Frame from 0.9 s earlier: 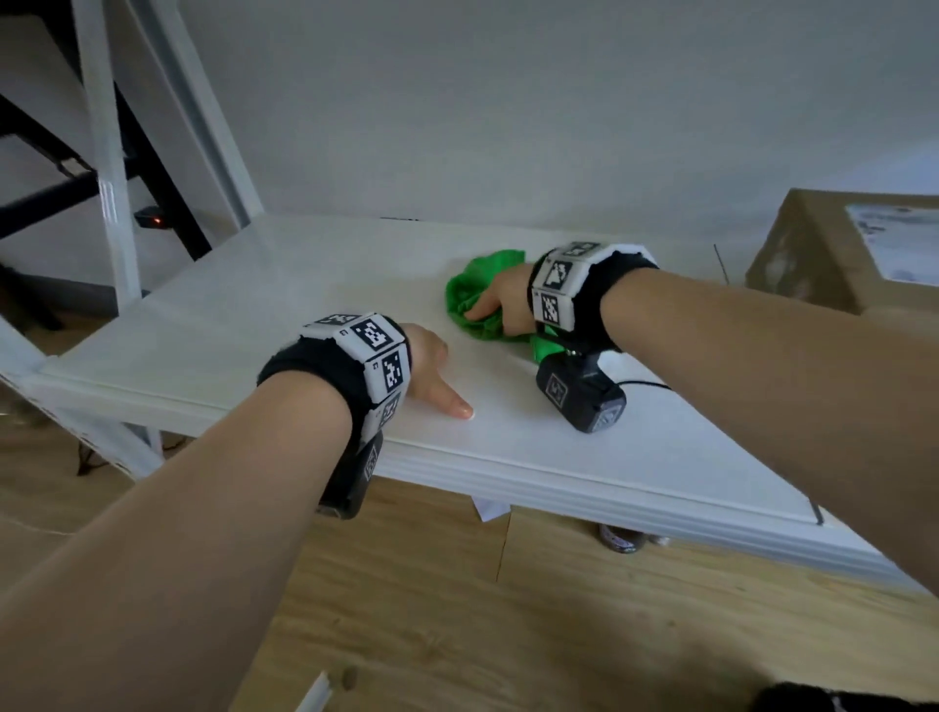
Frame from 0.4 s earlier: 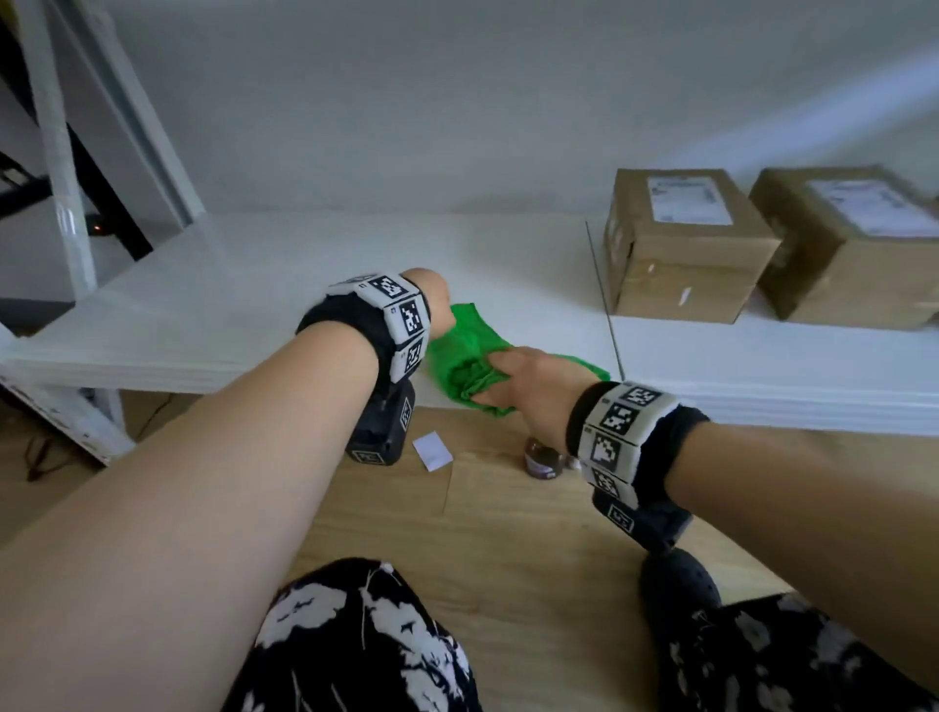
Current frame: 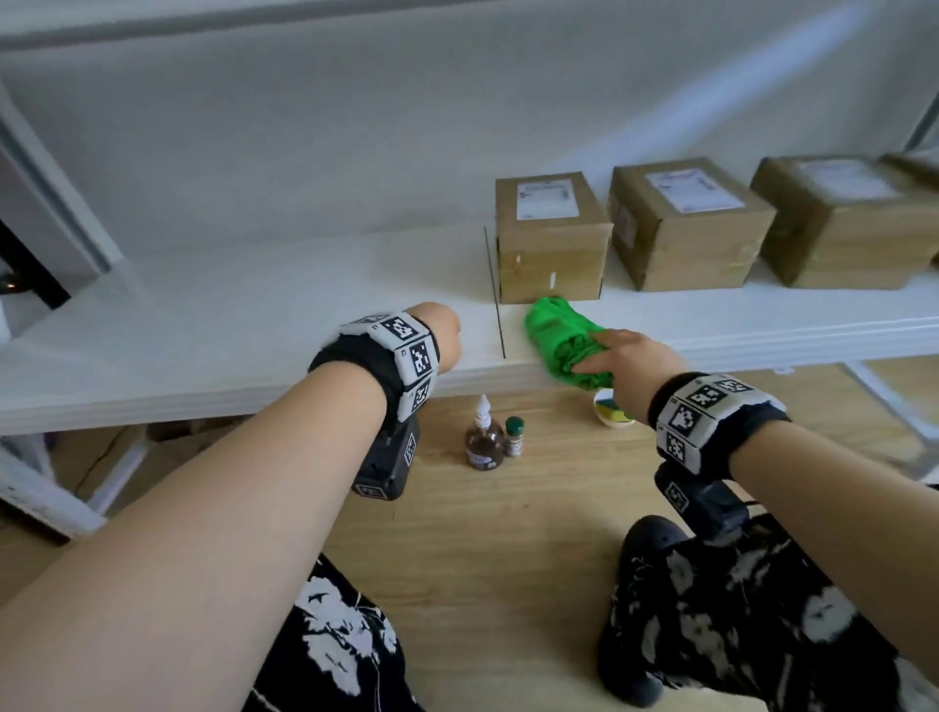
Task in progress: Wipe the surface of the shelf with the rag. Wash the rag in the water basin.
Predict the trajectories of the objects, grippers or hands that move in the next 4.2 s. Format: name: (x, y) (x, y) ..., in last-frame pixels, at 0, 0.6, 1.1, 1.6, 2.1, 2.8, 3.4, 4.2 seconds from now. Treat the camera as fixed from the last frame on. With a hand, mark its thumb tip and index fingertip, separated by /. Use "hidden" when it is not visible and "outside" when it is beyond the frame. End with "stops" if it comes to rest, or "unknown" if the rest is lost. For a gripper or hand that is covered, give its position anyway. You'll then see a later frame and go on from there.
green rag: (563, 339) (665, 332) (769, 319) (938, 308) (916, 312) outside outside outside
left hand: (443, 340)/(441, 341) (635, 314)/(642, 299) (729, 315)/(725, 310) (839, 322)/(822, 336) (845, 320)/(826, 335) (831, 317)/(817, 333) (857, 326)/(840, 332) outside
right hand: (601, 382)/(562, 357) (710, 372)/(668, 350) (819, 349)/(786, 337) outside outside/(926, 344) outside outside outside

